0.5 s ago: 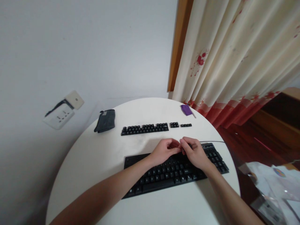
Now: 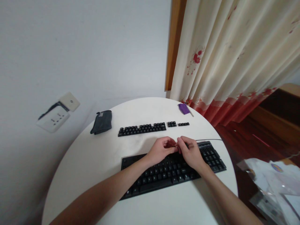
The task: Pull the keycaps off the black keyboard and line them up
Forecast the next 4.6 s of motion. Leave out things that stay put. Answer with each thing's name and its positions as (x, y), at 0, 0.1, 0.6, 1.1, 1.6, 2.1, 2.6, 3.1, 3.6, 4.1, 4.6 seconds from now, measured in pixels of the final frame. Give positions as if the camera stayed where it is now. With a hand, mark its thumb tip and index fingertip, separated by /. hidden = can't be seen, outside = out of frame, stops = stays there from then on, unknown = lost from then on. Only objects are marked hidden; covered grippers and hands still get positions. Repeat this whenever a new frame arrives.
metal wire keycap puller: (186, 146) (186, 146) (188, 144) (188, 143) (197, 137) (201, 135) (200, 135) (200, 136) (200, 136) (204, 136) (211, 151)
black keycap: (177, 149) (177, 148) (177, 147) (175, 147) (169, 132) (168, 130) (170, 129) (170, 128) (171, 128) (171, 127) hidden
left hand: (179, 150)/(176, 146) (179, 150)/(177, 146) (178, 150)/(178, 144) (177, 149)/(177, 147) (174, 134)/(175, 132) (172, 132)/(173, 131) (171, 131)/(171, 127) (171, 130)/(170, 119) (171, 130)/(169, 120) (171, 129)/(170, 119) (174, 127)/(178, 126)
right hand: (177, 138)/(177, 149) (178, 138)/(178, 149) (179, 136)/(178, 148) (180, 135)/(178, 145) (191, 128)/(188, 137) (196, 126)/(192, 135) (195, 127)/(191, 135) (195, 127)/(191, 135) (194, 127)/(190, 135) (199, 126)/(195, 135) (203, 142)/(203, 152)

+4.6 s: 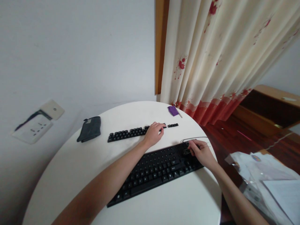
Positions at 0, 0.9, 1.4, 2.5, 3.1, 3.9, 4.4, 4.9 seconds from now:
metal wire keycap puller: (196, 148) (189, 152) (202, 139) (176, 136) (175, 136) (176, 136) (179, 134) (182, 132)
black keycap: (187, 152) (187, 148) (188, 145) (167, 137) (167, 138) (168, 139) (170, 137) (167, 131)
left hand: (163, 129)/(167, 127) (163, 130)/(168, 129) (164, 131)/(168, 130) (169, 144)/(171, 138) (169, 142)/(169, 139) (169, 144)/(172, 140) (171, 142)/(171, 136) (168, 133)/(168, 130)
right hand: (189, 140)/(190, 150) (181, 146)/(182, 152) (190, 133)/(191, 141) (169, 131)/(170, 139) (168, 132)/(170, 140) (168, 133)/(170, 142) (173, 128)/(174, 138) (175, 126)/(174, 134)

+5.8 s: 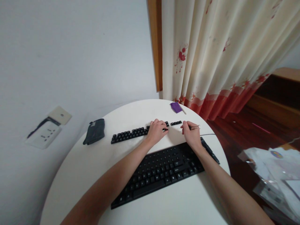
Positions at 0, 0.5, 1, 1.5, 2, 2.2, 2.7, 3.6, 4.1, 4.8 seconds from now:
metal wire keycap puller: (190, 128) (189, 128) (190, 128) (191, 128) (210, 136) (207, 146) (198, 148) (185, 128) (184, 134) (190, 131)
black keycap: hidden hidden hidden hidden hidden (194, 152) (187, 145) (174, 132) (176, 136) (170, 128)
left hand: (168, 131)/(168, 131) (167, 131)/(168, 127) (166, 130)/(167, 123) (166, 130)/(166, 122) (167, 129)/(168, 121) (167, 128)/(170, 122) (167, 128)/(170, 122) (174, 133)/(178, 130) (177, 138)/(178, 134) (172, 129)/(173, 126)
right hand: (184, 121)/(181, 129) (183, 122)/(181, 130) (183, 122)/(181, 130) (184, 121)/(181, 129) (198, 129)/(199, 141) (196, 139)/(197, 149) (188, 144)/(191, 153) (175, 123)/(176, 132) (176, 129)/(179, 138) (183, 124)/(182, 132)

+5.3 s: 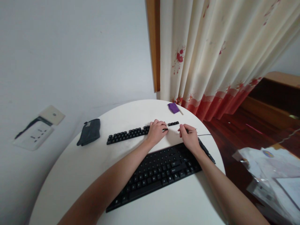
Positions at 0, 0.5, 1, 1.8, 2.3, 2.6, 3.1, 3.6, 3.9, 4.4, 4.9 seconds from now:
metal wire keycap puller: (187, 131) (187, 131) (187, 131) (192, 130) (207, 142) (204, 142) (200, 144) (204, 142) (199, 137) (183, 135) (181, 138)
black keycap: hidden hidden hidden hidden hidden (195, 149) (194, 148) (192, 147) (187, 142) (174, 137) (173, 138)
left hand: (167, 130)/(168, 130) (166, 130)/(166, 123) (166, 130)/(166, 122) (158, 121)/(162, 119) (168, 128)/(171, 124) (168, 128)/(172, 125) (168, 129)/(171, 125) (170, 132)/(173, 130) (172, 134)/(175, 134) (174, 141)/(178, 138) (174, 143)/(175, 142)
right hand: (180, 125)/(179, 133) (180, 125)/(179, 133) (180, 125)/(179, 133) (185, 122)/(183, 131) (197, 135)/(199, 145) (193, 139)/(196, 148) (190, 141)/(193, 149) (193, 137)/(196, 148) (189, 130)/(190, 140) (177, 130)/(177, 139) (174, 133)/(175, 142)

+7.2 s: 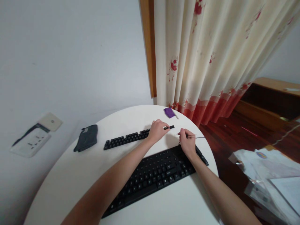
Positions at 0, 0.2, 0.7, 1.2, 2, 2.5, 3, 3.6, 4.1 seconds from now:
metal wire keycap puller: (187, 136) (187, 135) (186, 136) (185, 136) (192, 136) (201, 144) (195, 147) (196, 131) (185, 133)
black keycap: hidden hidden hidden hidden hidden (191, 149) (187, 143) (183, 136) (178, 138)
left hand: (169, 129)/(170, 128) (169, 133)/(170, 132) (168, 134)/(167, 133) (167, 133)/(166, 124) (168, 133)/(167, 124) (168, 130)/(169, 125) (167, 130)/(169, 126) (172, 131)/(175, 129) (178, 140)/(179, 138)
right hand: (182, 128)/(178, 135) (182, 128)/(179, 135) (181, 129)/(178, 136) (180, 129)/(177, 137) (187, 127)/(183, 135) (192, 139)/(194, 148) (187, 144)/(190, 150) (187, 126)/(187, 134) (178, 129)/(179, 138)

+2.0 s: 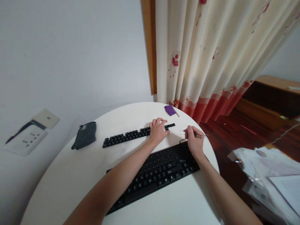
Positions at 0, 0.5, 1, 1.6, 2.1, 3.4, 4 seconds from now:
metal wire keycap puller: (195, 134) (203, 143) (197, 146) (199, 129) (187, 131) (190, 130) (194, 129)
black keycap: hidden (193, 148) (189, 142) (185, 135) (180, 136) (172, 131) (173, 130)
left hand: (169, 131)/(167, 122) (169, 128)/(170, 123) (168, 128)/(170, 124) (173, 129)/(176, 128) (180, 138)/(180, 137) (174, 133)/(176, 132) (175, 131)/(175, 130)
right hand: (190, 126)/(185, 133) (194, 138)/(196, 147) (188, 143)/(191, 149) (189, 124)/(189, 133) (179, 127)/(181, 137) (185, 125)/(183, 133) (190, 122)/(187, 129)

